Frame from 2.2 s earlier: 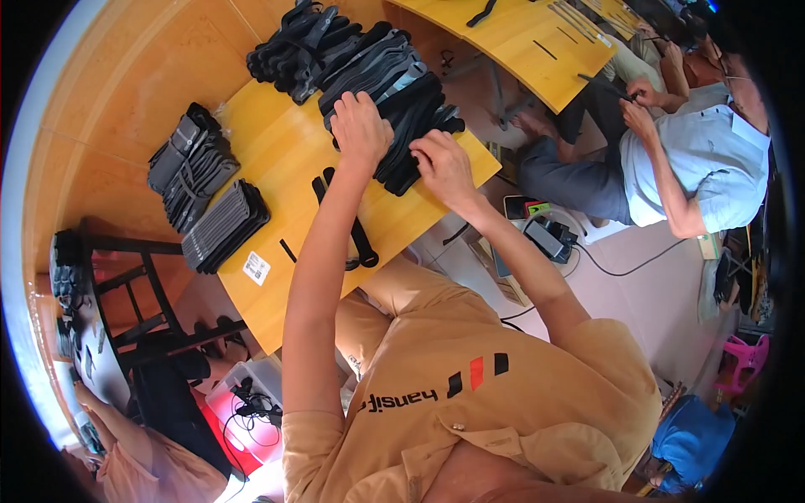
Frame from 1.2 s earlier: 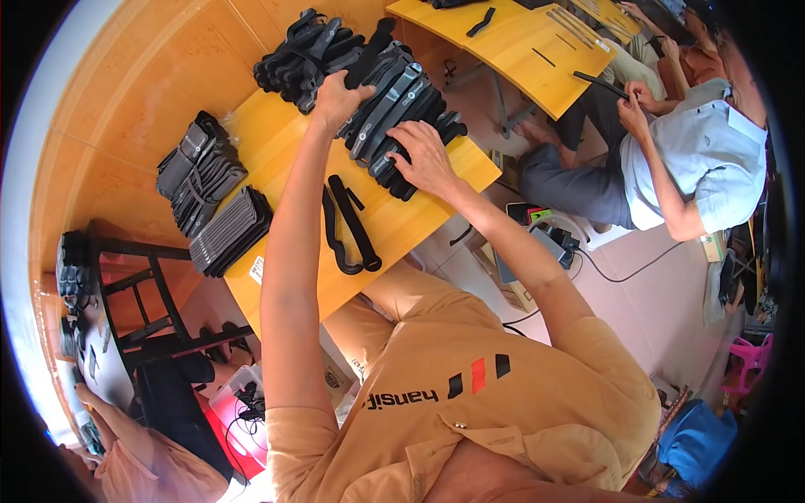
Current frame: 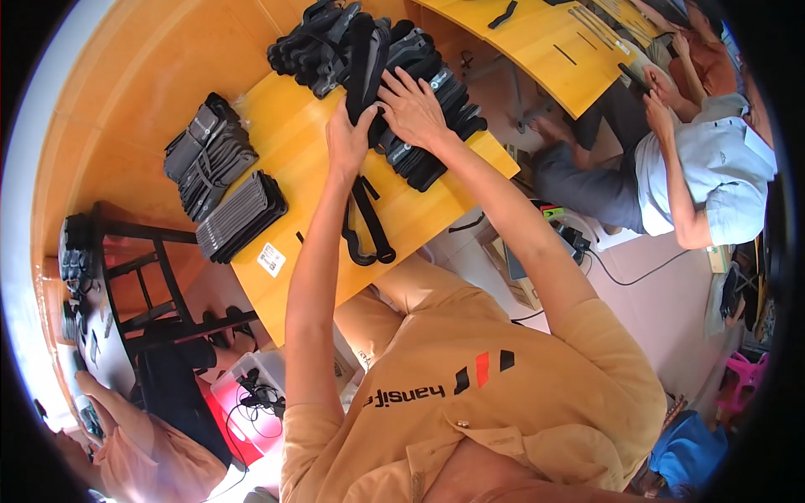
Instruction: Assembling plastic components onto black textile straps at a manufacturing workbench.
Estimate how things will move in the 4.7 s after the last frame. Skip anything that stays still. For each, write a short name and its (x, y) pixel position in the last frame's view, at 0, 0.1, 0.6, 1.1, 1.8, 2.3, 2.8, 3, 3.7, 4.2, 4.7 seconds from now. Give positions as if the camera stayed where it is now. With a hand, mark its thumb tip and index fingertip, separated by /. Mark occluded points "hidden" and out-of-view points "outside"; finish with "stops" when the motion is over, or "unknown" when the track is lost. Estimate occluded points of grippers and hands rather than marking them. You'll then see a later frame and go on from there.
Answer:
bunch of black straps: (365, 69) (338, 86) (301, 199) (306, 214) (337, 203) (347, 227) stops
bunch of grey and black straps: (443, 145) (443, 145) (443, 145) (443, 145) (443, 145) (443, 145) (441, 132) (441, 124) (361, 118) (365, 135) (336, 186)
left hand: (375, 110)/(366, 102) (359, 122)/(345, 110) (308, 214)/(310, 210) (311, 227)/(315, 225) (369, 181)/(353, 163) (436, 148)/(422, 132) (425, 134)/(407, 123) (446, 156)/(415, 125) (362, 130)/(379, 120) (353, 152)/(357, 140) (340, 185)/(338, 169)
right hand: (385, 106)/(378, 84) (383, 105)/(377, 83) (383, 105)/(377, 80) (399, 93)/(395, 73) (478, 142)/(478, 128) (451, 125)/(466, 133) (455, 121)/(461, 124) (453, 113)/(462, 121) (449, 125)/(442, 122) (393, 145)/(373, 135) (360, 180)/(352, 171)

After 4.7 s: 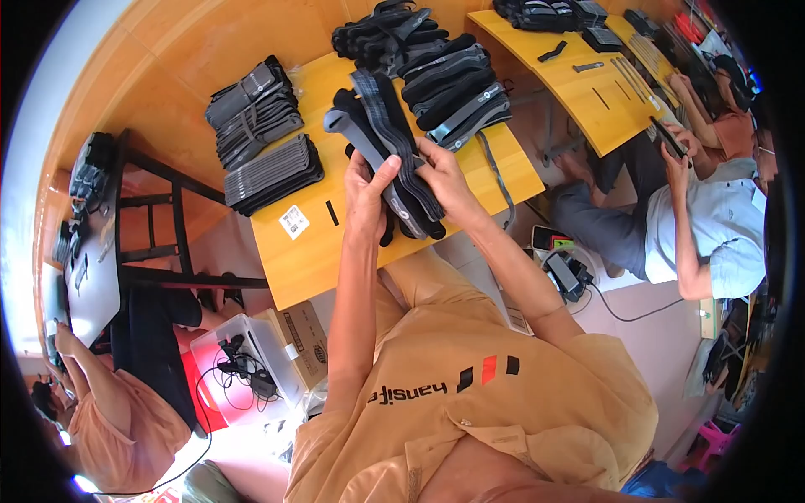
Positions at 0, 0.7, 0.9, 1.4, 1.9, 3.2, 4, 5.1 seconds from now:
large stack of black and grey straps: (455, 91) (455, 91) (455, 91) (455, 91) (458, 98) (396, 8) (398, 16) (390, 18)
bunch of black straps: (380, 214) (380, 214) (380, 214) (380, 214) (380, 214) (380, 214) (380, 214) (367, 195)
bunch of grey and black straps: (390, 153) (390, 165) (395, 175) (391, 192) stops
long grey tie strap: (501, 182) (501, 182) (501, 182) (501, 182) (492, 167) (466, 83) (504, 77) hidden
left hand: (391, 156)/(388, 144) (371, 167)/(380, 161) (378, 169)/(361, 167) (369, 158)/(355, 150) (451, 67)/(418, 62) outside (412, 38)/outside (361, 174)/(351, 191)
right hand: (408, 158)/(401, 149) (412, 162)/(396, 157) (407, 180)/(406, 161) (466, 177)/(459, 163) (488, 157)/(486, 151) (411, 11)/(415, 30) (540, 106)/(531, 108) (415, 172)/(419, 181)

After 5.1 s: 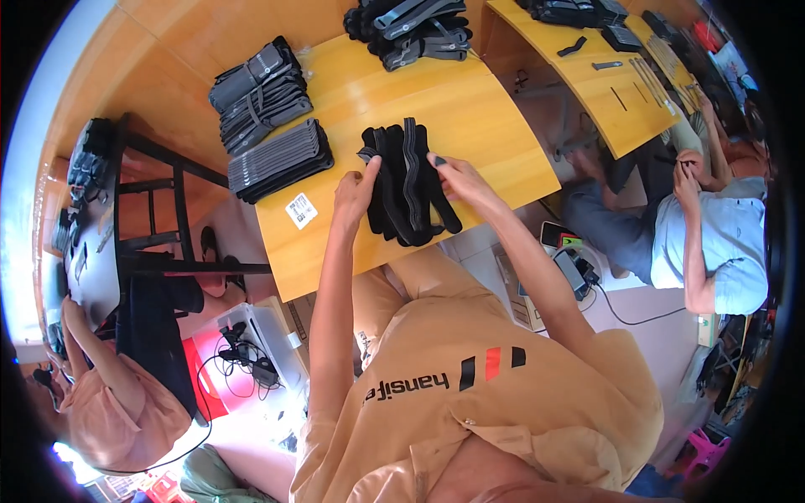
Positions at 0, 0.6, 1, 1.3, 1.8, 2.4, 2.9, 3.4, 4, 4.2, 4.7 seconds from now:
bunch of black straps: (381, 184) (463, 146) (464, 143) (470, 138) (463, 139) hidden hidden hidden hidden hidden hidden
bunch of grey and black straps: (407, 182) (491, 144) (494, 142) (500, 139) (499, 138) (490, 129) (502, 131) (508, 133) (514, 132) (499, 136) (499, 136)
straight black strap bundle: (440, 195) (518, 144) hidden hidden hidden hidden hidden hidden hidden hidden hidden
curved black and grey strap bundle: hidden hidden hidden hidden hidden (463, 153) (449, 172) (445, 176) (368, 223) (340, 262) (338, 256)
left hand: (377, 162)/(364, 178) (457, 129)/(456, 136) (469, 149)/(446, 139) (474, 157)/(448, 141) (485, 134)/(479, 150) (453, 148)/(465, 150) (440, 150)/(453, 158) (434, 153)/(447, 162) (346, 202)/(373, 193) (319, 252)/(339, 228) (335, 253)/(334, 243)
right hand: (433, 163)/(436, 172) (485, 124)/(491, 126) (499, 125)/(513, 112) (493, 152)/(500, 140) (497, 152)/(494, 146) (483, 146)/(483, 107) (468, 139)/(470, 100) (449, 148)/(466, 111) (459, 137)/(474, 112) (500, 107)/(517, 90) (505, 131)/(501, 108)

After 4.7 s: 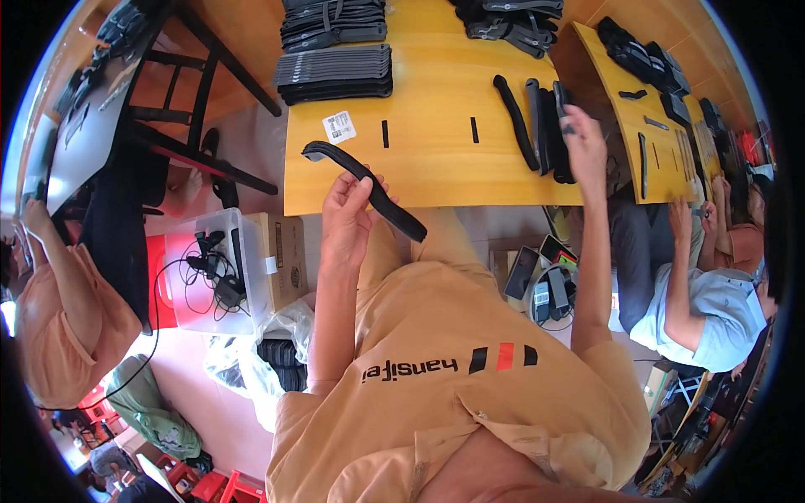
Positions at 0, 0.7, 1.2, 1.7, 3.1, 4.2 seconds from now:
curved black and grey strap bundle: (367, 184) (354, 192) (371, 170) (362, 163) (380, 165) (404, 169)
left hand: (367, 179)/(366, 170) (378, 200)/(381, 187) (399, 184)/(398, 171) (410, 190)/(406, 177) (413, 193)/(412, 179) (400, 221)/(409, 235)
right hand: (561, 130)/(564, 109) (407, 211)/(397, 203) (438, 211)/(430, 201) (436, 207)/(429, 198) (437, 207)/(436, 200) (425, 222)/(423, 219)

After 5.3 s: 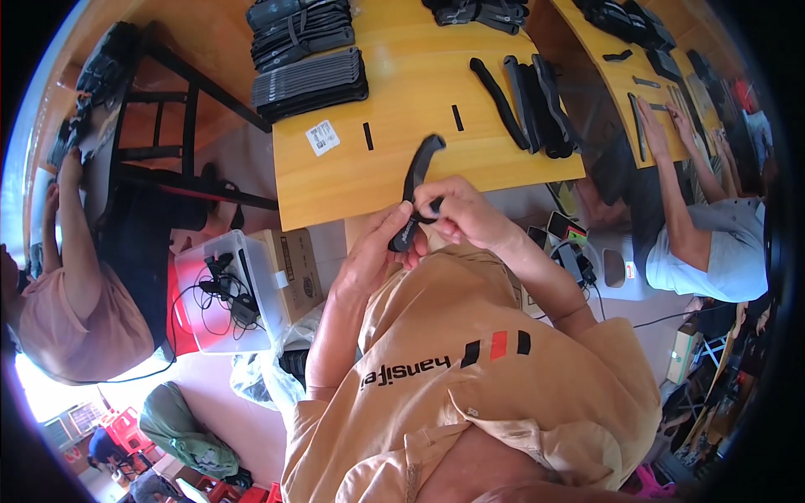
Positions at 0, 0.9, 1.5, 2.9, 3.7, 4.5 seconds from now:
curved black and grey strap bundle: (414, 191) (404, 198) (301, 230) (313, 184) stops
single dark strap: (421, 207) (427, 156) (506, 11) hidden hidden hidden
single grey strap with logo: hidden hidden hidden (424, 187) (405, 120) (405, 120)
left hand: (402, 201)/(422, 218) (390, 215)/(409, 231) (297, 260)/(321, 263) (402, 203)/(398, 206) (364, 125)/(361, 124) (361, 124)/(358, 125)
right hand: (429, 216)/(433, 228) (433, 133)/(445, 150) (531, 11)/(545, 34) (472, 179)/(466, 176) (460, 115)/(455, 110) (464, 111)/(456, 109)

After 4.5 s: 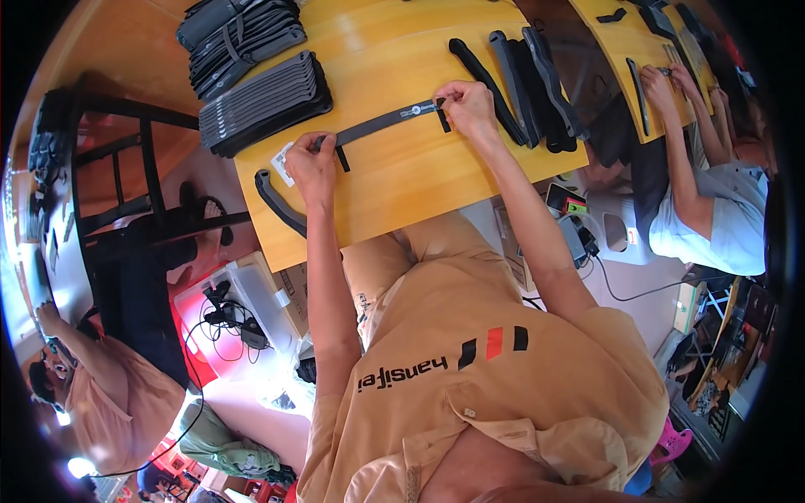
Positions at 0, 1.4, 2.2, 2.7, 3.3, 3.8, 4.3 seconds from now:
curved black and grey strap bundle: (288, 214) (288, 214) (288, 214) (288, 214) (299, 216) (308, 231) (313, 239)
left hand: (330, 136)/(328, 137) (366, 149)/(353, 121) (308, 138)/(304, 130) (306, 128)/(302, 119) (304, 220)/(282, 228) (317, 230)/(314, 230) (353, 238)/(356, 231)
right hand: (447, 102)/(437, 100) (432, 122)/(419, 106) (430, 128)/(420, 114) (428, 129)/(422, 115) (427, 151)/(415, 140) (366, 280)/(343, 248) (390, 249)/(376, 237)

